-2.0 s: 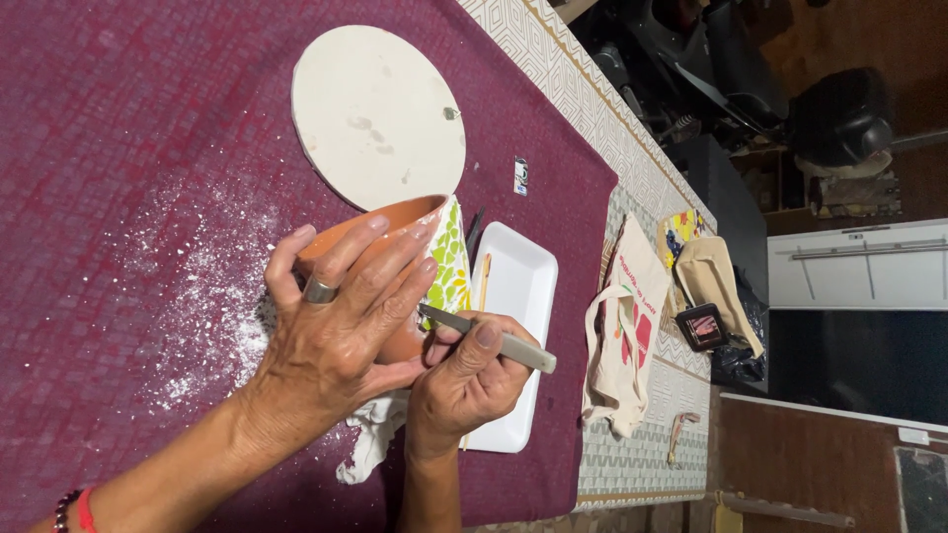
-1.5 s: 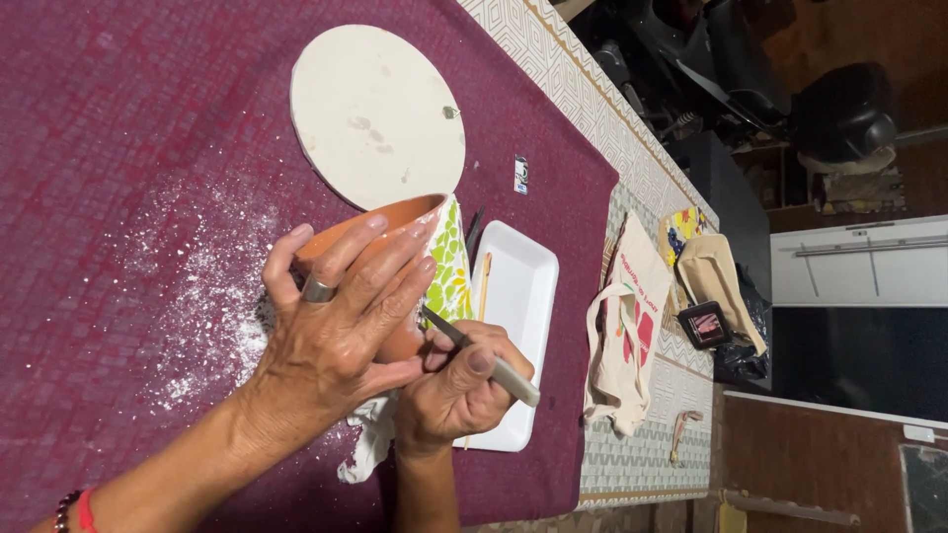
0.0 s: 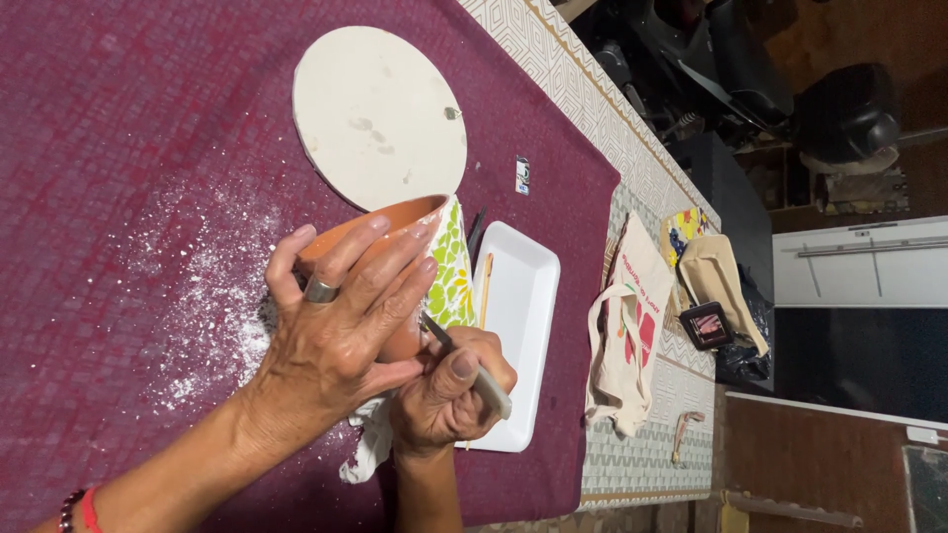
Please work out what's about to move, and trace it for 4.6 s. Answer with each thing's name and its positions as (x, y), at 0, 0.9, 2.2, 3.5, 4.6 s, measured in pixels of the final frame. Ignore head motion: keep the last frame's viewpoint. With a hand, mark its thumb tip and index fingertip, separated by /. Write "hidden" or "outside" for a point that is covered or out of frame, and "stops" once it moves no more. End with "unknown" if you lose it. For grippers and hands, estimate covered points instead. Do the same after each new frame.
terracotta pot with flower mosaic: (397, 277) (403, 277) (452, 306) (451, 299) (457, 306)
small knife with grey handle: (468, 366) (509, 383) (523, 331) (510, 289) (502, 300)
left hand: (444, 340)/(428, 265) (453, 357)/(431, 266) (434, 281)/(423, 236) (472, 347)/(445, 271) (466, 371)/(440, 267)
right hand: (472, 354)/(434, 346) (529, 393)/(511, 377) (542, 327)/(514, 316) (533, 274)/(536, 260) (529, 291)/(520, 279)

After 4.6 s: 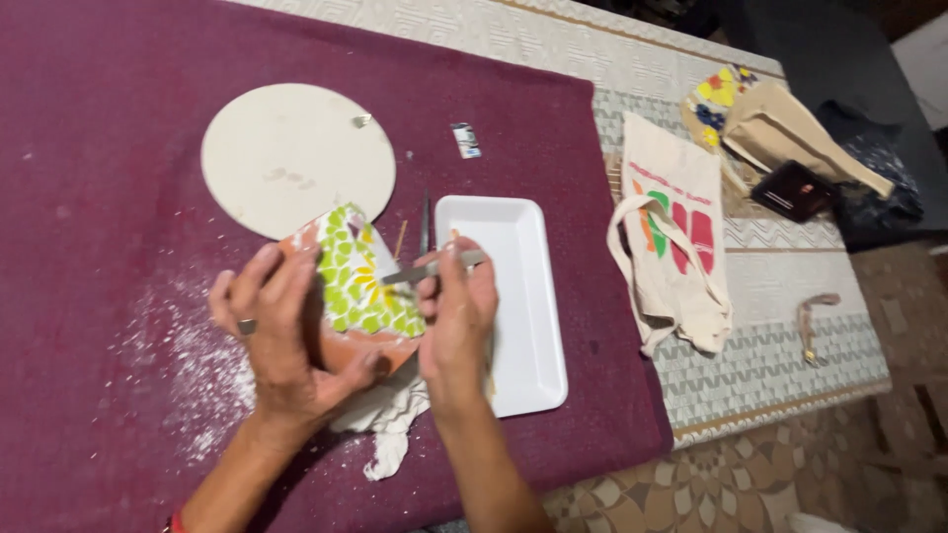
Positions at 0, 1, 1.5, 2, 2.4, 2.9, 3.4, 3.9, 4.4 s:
small knife with grey handle: (432, 268) (423, 279) (404, 273) (414, 261) (422, 261) (435, 263) (405, 291) (472, 268) (461, 269)
left hand: (382, 348)/(308, 266) (303, 289)/(299, 234) (306, 294)/(299, 240) (304, 295)/(297, 235) (306, 294)/(296, 235) (298, 298)/(289, 235) (297, 303)/(281, 241) (296, 302)/(272, 244) (402, 329)/(352, 268)
right hand: (453, 248)/(447, 240) (444, 260)/(447, 248) (419, 251)/(432, 238) (425, 239)/(436, 215) (434, 242)/(449, 220) (450, 243)/(455, 223) (410, 268)/(423, 239) (460, 260)/(474, 258) (437, 292)/(446, 285)

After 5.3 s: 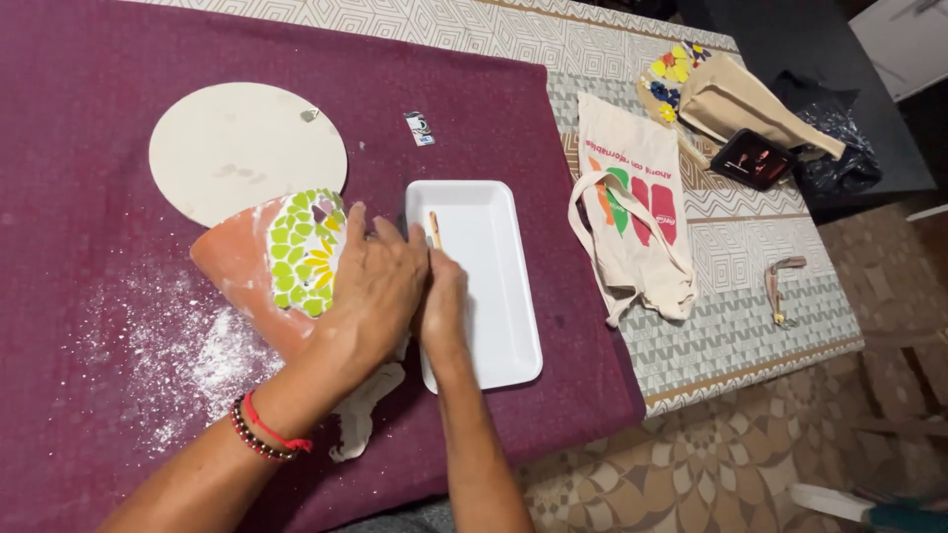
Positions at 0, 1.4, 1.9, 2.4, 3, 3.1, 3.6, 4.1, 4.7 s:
terracotta pot with flower mosaic: (281, 266) (239, 287) (252, 289) (233, 292) (240, 291) (240, 283) (243, 284) (247, 283) (271, 287)
black brush with long thin handle: hidden (263, 241) (315, 286) (343, 297) (358, 290) (305, 354) (299, 369) (363, 328) (370, 203)
left hand: (398, 263)/(407, 235) (349, 361)/(356, 363) (339, 384)/(300, 373) (337, 368)/(226, 380) (337, 350)/(175, 351) (341, 347)/(184, 346) (334, 341)/(181, 338) (350, 350)/(178, 338) (239, 246)/(217, 201)
right hand: (427, 245)/(411, 258) (260, 247)/(243, 227) (274, 308)/(268, 285) (305, 312)/(295, 293) (309, 303)/(305, 291) (265, 358)/(252, 350) (265, 373)/(256, 368) (325, 348)/(324, 330) (323, 217)/(331, 199)

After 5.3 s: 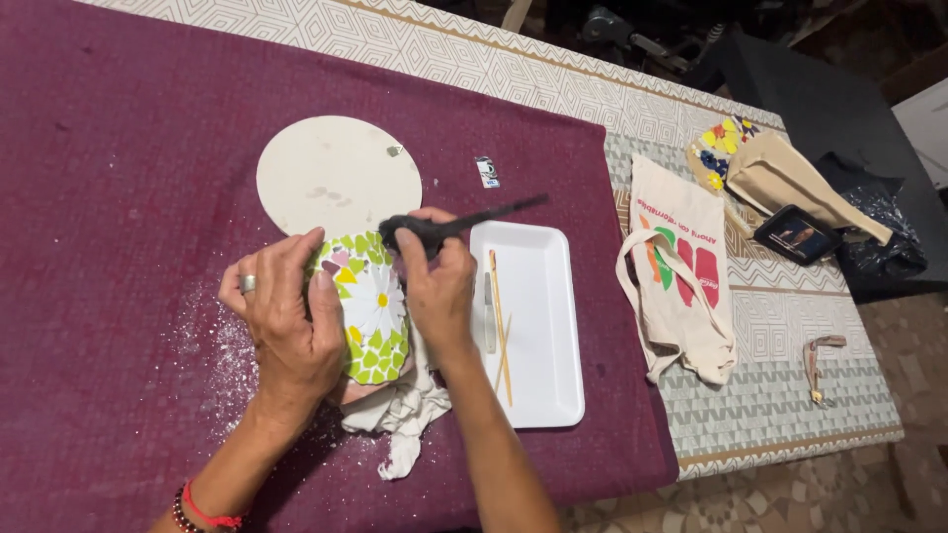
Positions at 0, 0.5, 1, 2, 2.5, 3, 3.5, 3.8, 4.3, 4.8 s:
terracotta pot with flower mosaic: (350, 308) (352, 305) (355, 307) (342, 319) (332, 319) (330, 320) (330, 308) (334, 321) (344, 310) (349, 308)
black brush with long thin handle: (449, 225) (445, 225) (456, 244) (437, 230) (436, 363) (405, 338) (353, 408) (408, 288) (397, 329) (415, 364)
left hand: (324, 272)/(322, 233) (327, 269)/(324, 230) (323, 273)/(323, 236) (289, 291)/(291, 251) (276, 294)/(279, 255) (273, 299)/(276, 261) (283, 294)/(285, 252) (286, 288)/(291, 249) (291, 251)/(314, 243) (295, 244)/(308, 281)
right hand: (397, 236)/(401, 223) (401, 231)/(403, 218) (400, 256)/(409, 243) (389, 235)/(396, 224) (402, 362)/(408, 348) (370, 335)/(380, 320) (347, 335)/(345, 334) (378, 280)/(377, 268) (371, 319)/(371, 308) (377, 348)/(366, 344)

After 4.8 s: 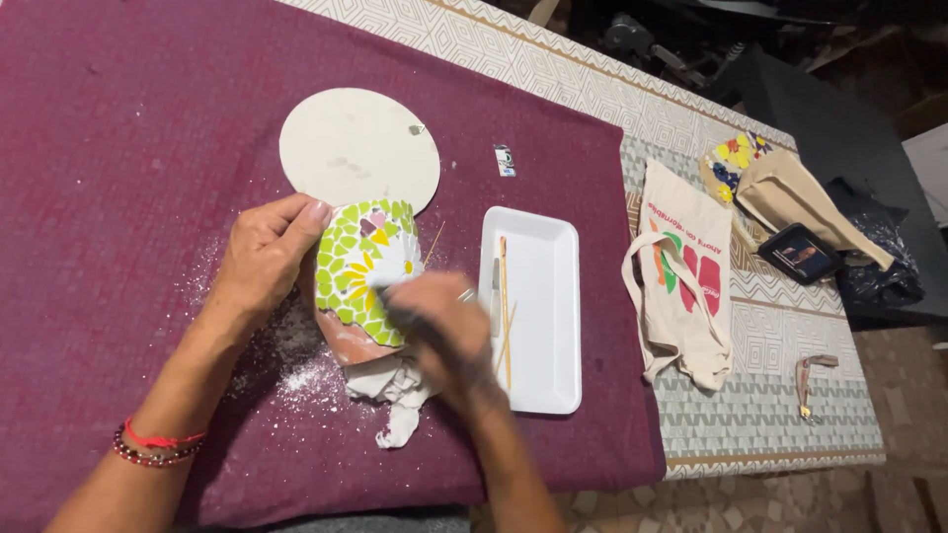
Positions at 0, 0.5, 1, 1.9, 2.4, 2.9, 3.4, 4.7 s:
terracotta pot with flower mosaic: (364, 275) (365, 263) (401, 222) (370, 276) (368, 285) (372, 275) (405, 234) (403, 240)
black brush with long thin handle: (427, 335) (389, 378) (511, 301) (444, 377) (453, 405) (320, 450) (365, 349) (407, 361)
left hand: (318, 207)/(327, 245) (321, 203)/(324, 245) (391, 192)/(372, 222) (334, 343)/(334, 333) (334, 352)/(334, 346) (322, 325)/(338, 313) (388, 205)/(404, 204) (414, 177)/(425, 185)
right hand: (390, 315)/(380, 311) (360, 344)/(346, 334) (473, 255)/(488, 252) (445, 360)/(437, 341) (426, 402)/(427, 348) (333, 399)/(325, 376) (386, 299)/(367, 278) (421, 319)/(405, 295)

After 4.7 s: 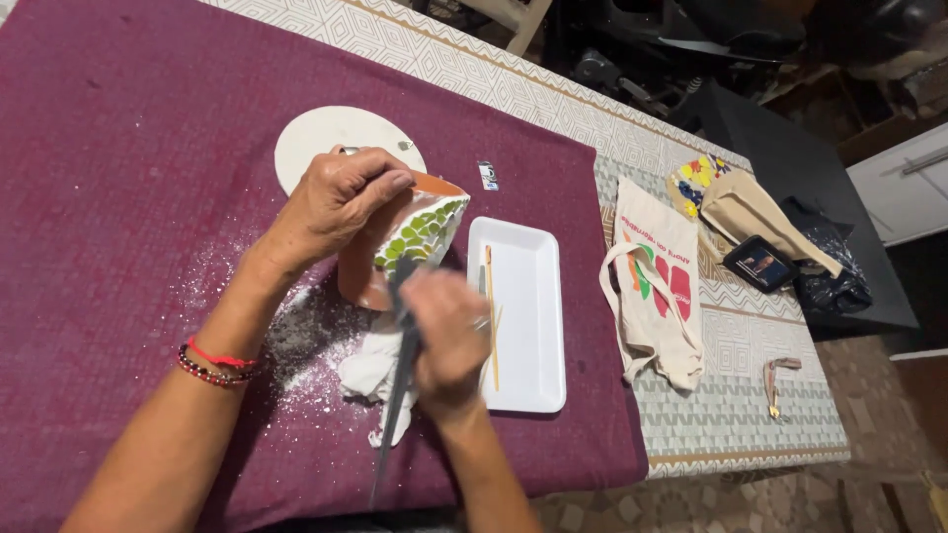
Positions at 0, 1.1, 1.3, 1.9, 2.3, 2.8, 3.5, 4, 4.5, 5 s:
terracotta pot with flower mosaic: (397, 237) (388, 238) (392, 235) (390, 235) (390, 234) (392, 235) (389, 235) (387, 234) (386, 234) (354, 229)
black brush with long thin handle: (403, 348) (440, 337) (453, 300) (447, 316) (439, 313) (442, 306) (422, 337) (446, 320) (424, 326) (432, 298)
left hand: (408, 178)/(417, 186) (403, 179)/(411, 187) (404, 181)/(412, 186) (400, 178)/(411, 183) (396, 179)/(408, 180) (405, 183)/(413, 189) (397, 178)/(407, 183) (390, 177)/(405, 179) (382, 179)/(393, 181) (354, 263)/(338, 237)
right hand: (416, 307)/(400, 287) (394, 294)/(419, 292) (405, 258)/(434, 256) (405, 285)/(424, 279) (390, 286)/(411, 277) (406, 268)/(426, 258) (384, 306)/(398, 303) (408, 291)/(432, 280) (376, 301)/(384, 293) (432, 273)/(419, 318)

